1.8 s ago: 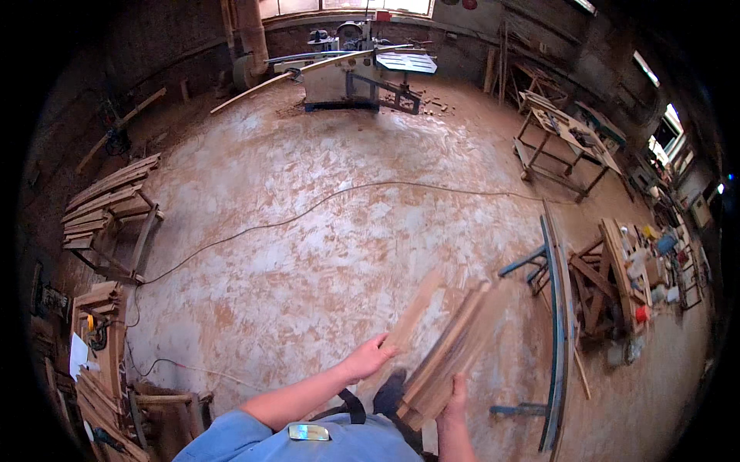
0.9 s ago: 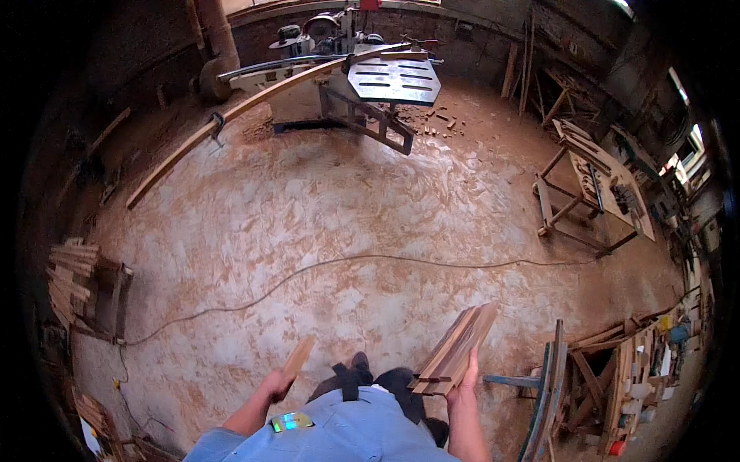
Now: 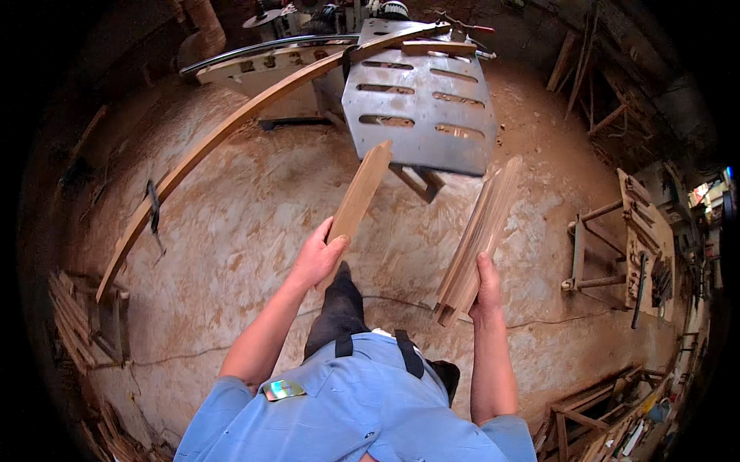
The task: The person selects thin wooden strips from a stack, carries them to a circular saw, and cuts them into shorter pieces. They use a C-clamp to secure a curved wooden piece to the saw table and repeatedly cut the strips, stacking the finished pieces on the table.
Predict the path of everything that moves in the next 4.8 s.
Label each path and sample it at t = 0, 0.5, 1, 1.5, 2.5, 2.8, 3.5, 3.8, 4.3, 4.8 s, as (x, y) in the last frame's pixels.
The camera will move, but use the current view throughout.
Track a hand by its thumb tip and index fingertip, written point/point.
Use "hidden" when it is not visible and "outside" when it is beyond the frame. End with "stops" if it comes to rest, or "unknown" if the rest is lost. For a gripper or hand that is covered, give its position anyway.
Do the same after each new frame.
large bundle of wooden strips: (479, 240) (457, 117) (451, 112) stops
small bundle of wooden strips: (355, 202) (374, 94) (373, 87) (362, 95) stops
large black C-clamp: (154, 208) (154, 208) (154, 208) (154, 208) (164, 216) (166, 213) (165, 209) (160, 207) (146, 190) (319, 243)
notched wooden stop block: hidden hidden hidden (158, 189) (166, 207) (167, 203) (166, 201) (158, 196) (142, 171) (236, 169)
left hand: (345, 238)/(338, 219) (369, 120)/(356, 100) (363, 111)/(345, 92) (155, 174)/(148, 173) (159, 212)/(162, 216) (162, 208)/(167, 210) (166, 206)/(168, 210) (158, 201)/(161, 203) (151, 180)/(155, 169) (256, 175)/(264, 173)
right hand: (481, 254)/(471, 247) (442, 133)/(478, 128) (446, 131)/(475, 121) (245, 203)/(249, 206) (172, 262)/(166, 266) (169, 260)/(176, 266) (177, 264)/(173, 255) (167, 272)/(166, 253) (159, 230)/(167, 217) (286, 266)/(299, 264)

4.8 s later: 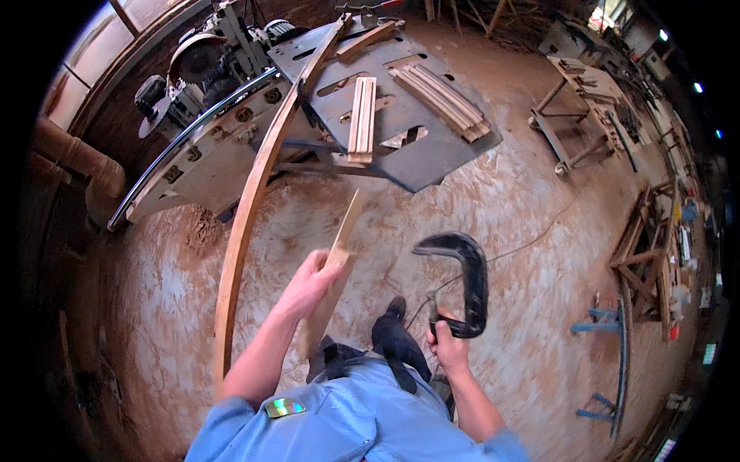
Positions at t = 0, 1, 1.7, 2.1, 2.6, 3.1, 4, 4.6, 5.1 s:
small bundle of wooden strips: (363, 118) (365, 105) (353, 115) (359, 88) stops
large black C-clamp: (468, 277) (546, 120) (544, 86) (518, 57) (463, 26) (435, 1) outside (404, 5) (408, 15)
notched wooden stop block: (330, 277) (406, 105) (406, 105) (406, 105) (406, 105) (406, 105) (406, 105) hidden hidden
wooden strip with tenon end: hidden hidden hidden (348, 85) (356, 43) (312, 48) (318, 51) (318, 55) (321, 48)
slotted metal sliding saw table with wooden fence: (376, 98) (376, 98) (376, 98) (376, 98) (376, 98) (376, 98) (353, 90) (351, 93) (349, 87)
left hand: (344, 267)/(336, 259) (369, 129)/(353, 117) (354, 137)/(344, 131) (358, 94)/(344, 96) (365, 52)/(351, 46) (319, 53)/(307, 48) (315, 51)/(311, 56) (312, 55)/(309, 60) (314, 48)/(311, 53)
right hand: (436, 321)/(435, 310) (541, 162)/(530, 168) (550, 119)/(544, 124) (531, 87)/(526, 89) (480, 49)/(475, 53) (452, 24)/(446, 28) (426, 16)/(424, 24) (420, 22)/(419, 32) (424, 32)/(422, 40)

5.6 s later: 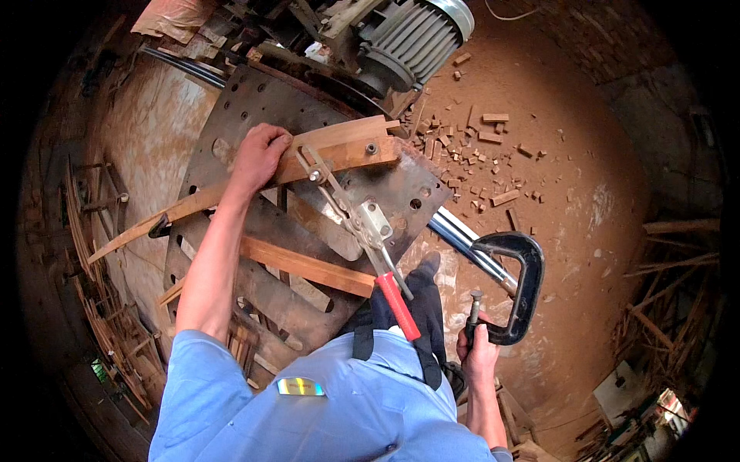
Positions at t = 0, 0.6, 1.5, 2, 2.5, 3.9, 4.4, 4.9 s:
large black C-clamp: (527, 284) (520, 288) (521, 287) (519, 285) (528, 281) (451, 309) (395, 318) (419, 336)
notched wooden stop block: (173, 343) (173, 343) (173, 343) (173, 343) (173, 343) (173, 343) (159, 321) (168, 197)
wooden strip with tenon end: (323, 136) (328, 135) (328, 135) (327, 137) (329, 138) (294, 144) stops
left hand: (287, 137)/(286, 136) (286, 136)/(286, 136) (284, 137)/(285, 137) (283, 138)/(282, 139) (287, 139)/(288, 137) (175, 318)/(171, 301) (162, 327)/(154, 315) (175, 193)/(174, 176)
right hand: (480, 322)/(474, 312) (474, 322)/(467, 315) (476, 322)/(467, 317) (474, 318)/(468, 311) (483, 318)/(474, 309) (423, 364)/(419, 348) (382, 368)/(377, 361) (390, 375)/(386, 368)

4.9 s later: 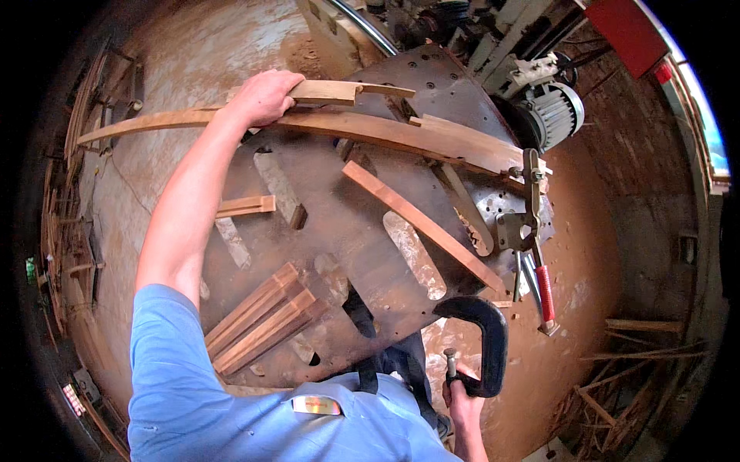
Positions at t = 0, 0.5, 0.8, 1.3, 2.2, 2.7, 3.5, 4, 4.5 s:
large black C-clamp: (494, 343) (492, 343) (490, 342) (489, 340) (349, 175) (291, 120) (299, 119) stops
notched wooden stop block: (318, 91) (335, 105) stops
reddish wooden bar: (425, 225) (425, 225) (425, 225) (425, 225) (425, 225) (426, 223) (463, 246) stops
left hand: (288, 99)/(299, 81) (306, 99)/(311, 95) (303, 99)/(305, 100) (309, 98)/(311, 98) (381, 251)/(380, 226) (294, 136)/(304, 138) (303, 130)/(312, 134) stops
right hand: (453, 380)/(449, 373) (448, 381)/(448, 369) (448, 380)/(446, 369) (451, 375)/(447, 368) (386, 286)/(405, 238) (431, 235)/(441, 227) (357, 247)/(361, 234) (351, 248)/(351, 247) (341, 245)/(338, 238)

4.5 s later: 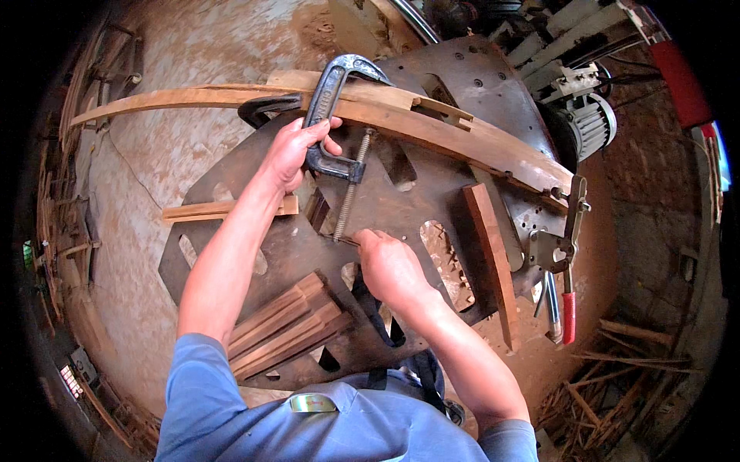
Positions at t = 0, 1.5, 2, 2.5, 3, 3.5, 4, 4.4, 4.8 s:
reddish wooden bar: (495, 262) (495, 262) (495, 262) (495, 262) (495, 262) (495, 262) (490, 269) (460, 283) (453, 300)
left hand: (327, 121)/(335, 123) (325, 121)/(336, 124) (328, 120)/(337, 122) (323, 120)/(334, 122) (318, 119)/(329, 123) (315, 116)/(302, 111) (491, 259)/(504, 247) (462, 291)/(466, 281) (448, 303)/(454, 291)
right hand: (369, 254)/(364, 245) (369, 238)/(354, 236) (371, 253)/(367, 248) (312, 241)/(317, 241) (287, 236)/(308, 240) (338, 269)/(346, 239) (499, 337)/(522, 311) (504, 334)/(508, 314) (505, 331)/(508, 318)

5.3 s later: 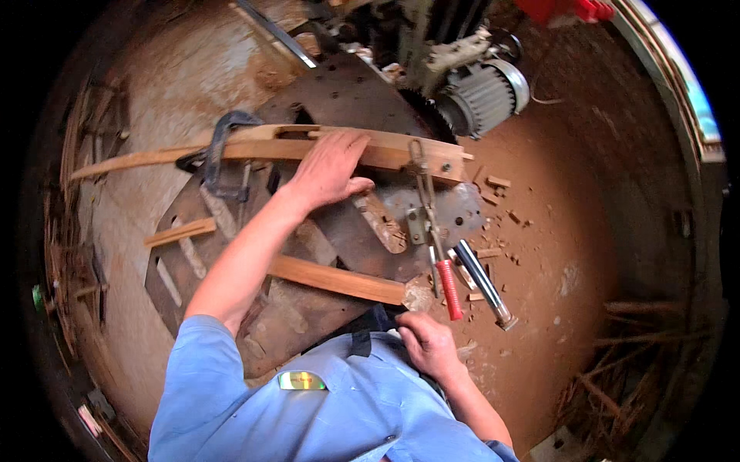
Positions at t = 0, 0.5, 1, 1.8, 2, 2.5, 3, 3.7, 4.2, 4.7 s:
wooden strip with tenon end: (393, 142) (391, 144) (398, 149) (394, 147) (390, 145) (389, 141) (389, 136) (392, 144) (399, 141) (421, 122)
slotted metal sliding saw table with wooden fence: (312, 219) (312, 219) (312, 219) (312, 219) (312, 219) (317, 205) (319, 196) (322, 208) (307, 216) (307, 216)
left hand: (368, 183)/(367, 139) (379, 174)/(385, 129) (385, 180)/(390, 134) (380, 175)/(385, 132) (378, 172)/(384, 131) (378, 168)/(383, 129) (379, 166)/(383, 127) (385, 166)/(384, 129) (385, 139)/(387, 126) (403, 117)/(410, 109)
right hand: (403, 331)/(403, 321) (424, 358)/(423, 350) (598, 28)/(602, 33) (586, 114)/(564, 131) (506, 236)/(492, 245) (409, 283)/(400, 282) (384, 285)/(380, 275) (392, 294)/(386, 284) (450, 300)/(446, 292) (472, 296)/(467, 288)

